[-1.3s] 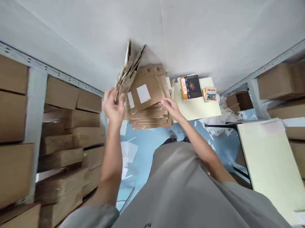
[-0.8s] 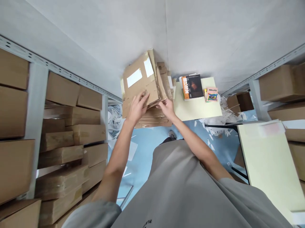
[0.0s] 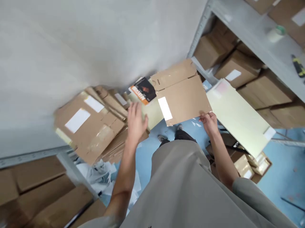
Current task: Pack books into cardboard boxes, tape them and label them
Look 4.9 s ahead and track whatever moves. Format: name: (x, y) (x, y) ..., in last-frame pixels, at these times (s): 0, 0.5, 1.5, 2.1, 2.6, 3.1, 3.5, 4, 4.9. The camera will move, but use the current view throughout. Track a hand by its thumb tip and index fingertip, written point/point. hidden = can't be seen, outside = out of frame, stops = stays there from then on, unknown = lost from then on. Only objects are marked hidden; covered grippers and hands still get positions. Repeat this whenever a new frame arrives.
small cardboard box with white label: (181, 94) (236, 101) (257, 108) (255, 109) (255, 107) (252, 109) (255, 108) (253, 111) (250, 109)
left hand: (147, 116)/(143, 102) (221, 100)/(218, 99) (242, 101)/(242, 99) (248, 101)/(237, 101) (245, 102)/(234, 100) (241, 103)/(235, 100) (240, 107)/(238, 106) (238, 104)/(243, 100) (237, 103)/(232, 100)
right hand: (200, 114)/(202, 114) (243, 115)/(243, 111) (264, 115)/(258, 113) (268, 114)/(259, 120) (271, 114)/(261, 118) (262, 113)/(257, 119) (265, 119)/(256, 117) (262, 116)/(260, 115) (263, 115)/(255, 116)

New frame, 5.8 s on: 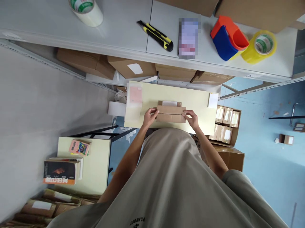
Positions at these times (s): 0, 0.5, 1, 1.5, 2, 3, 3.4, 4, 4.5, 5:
small cardboard box with white label: (171, 113) (171, 113) (170, 113) (171, 114) (176, 122) stops
orange and blue tape dispenser: (229, 39) (229, 39) (229, 39) (229, 39) (229, 39) (225, 37) (192, 87) (170, 113) (172, 123) (167, 123)
left hand: (159, 111)/(156, 111) (159, 111)/(156, 112) (159, 110)/(157, 111) (158, 110)/(157, 109) (156, 87)/(157, 82) (208, 65)/(213, 61) (185, 100)/(182, 97) (161, 114)/(159, 102) (161, 118)/(160, 116) (155, 119)/(158, 120)
right hand: (182, 114)/(183, 113) (182, 113)/(183, 113) (184, 114)/(183, 112) (185, 113)/(184, 110) (188, 92)/(188, 81) (221, 44)/(226, 40) (189, 96)/(188, 93) (172, 120)/(175, 113) (174, 129)/(177, 122) (163, 129)/(175, 123)

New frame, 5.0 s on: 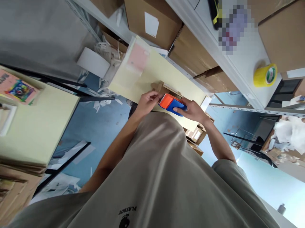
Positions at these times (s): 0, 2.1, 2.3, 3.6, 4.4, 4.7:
small cardboard box with white label: (166, 91) (174, 92) (174, 94) (180, 99) (180, 100) (194, 96)
orange and blue tape dispenser: (172, 104) (170, 102) (181, 108) (198, 109) (201, 107) (220, 94)
left hand: (162, 95)/(161, 98) (167, 102)/(171, 99) (168, 104)/(171, 99) (180, 107)/(172, 92) (177, 107)/(173, 91) (201, 107)/(211, 88)
right hand: (171, 108)/(179, 108) (168, 103)/(178, 108) (179, 107)/(187, 111) (197, 109)/(199, 110) (198, 108)/(201, 110) (216, 96)/(218, 100)

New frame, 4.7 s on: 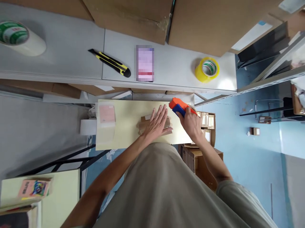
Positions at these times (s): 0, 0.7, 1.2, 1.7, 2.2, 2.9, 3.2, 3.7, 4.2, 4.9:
small cardboard box with white label: (155, 125) (150, 124) (154, 120) (153, 125) (150, 125) (152, 122) (151, 119) (149, 127) stops
orange and blue tape dispenser: (181, 107) (180, 72) (181, 64) stops
left hand: (172, 128)/(167, 109) (178, 102)/(182, 81) (148, 117)/(142, 105) (146, 133)/(143, 132) (138, 127)/(136, 133) (136, 128)/(137, 125) (132, 117)/(136, 120) (132, 123)/(132, 126) (132, 122)/(129, 123) (126, 106)/(126, 101)
right hand: (178, 112)/(185, 111) (182, 81)/(182, 75) (173, 92)/(177, 79) (163, 128)/(166, 124) (163, 125)/(163, 130) (170, 126)/(166, 124) (166, 119)/(166, 118) (166, 121)/(170, 128) (166, 120)/(169, 125) (160, 107)/(161, 106)

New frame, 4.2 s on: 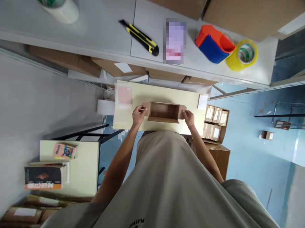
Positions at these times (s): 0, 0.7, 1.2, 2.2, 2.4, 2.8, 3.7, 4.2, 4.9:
pink book in clear wrap: (124, 95) (124, 95) (124, 95) (125, 95) (127, 95) (125, 95) (166, 114) (163, 111) (163, 111)
left hand: (148, 107)/(144, 107) (149, 87)/(148, 83) (153, 94)/(154, 91) (126, 103)/(125, 100) (126, 103)/(125, 101) (113, 93)/(116, 94) (161, 110)/(165, 111) (147, 112)/(145, 104) (153, 114)/(153, 108)
right hand: (182, 109)/(183, 114) (184, 92)/(183, 92) (172, 93)/(171, 93) (126, 98)/(128, 99) unknown

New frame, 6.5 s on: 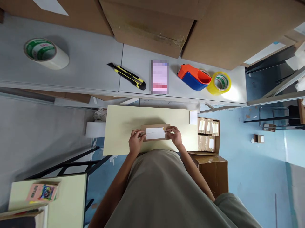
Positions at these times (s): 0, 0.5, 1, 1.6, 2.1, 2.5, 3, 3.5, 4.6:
small cardboard box with white label: (155, 132) (160, 130) (162, 130) (162, 130) (161, 129) (162, 131) stops
orange and blue tape dispenser: (194, 77) (194, 77) (194, 77) (194, 77) (194, 77) (194, 77) (194, 77) (192, 74) (152, 145)
left hand: (144, 134)/(144, 132) (147, 131)/(146, 129) (150, 129)/(148, 128) (149, 129)/(149, 127) (148, 129)/(148, 127) (148, 129)/(149, 128) (152, 124)/(154, 122) (179, 107)/(186, 102) (144, 138)/(146, 136)
right hand: (166, 132)/(166, 132) (171, 131)/(171, 130) stops

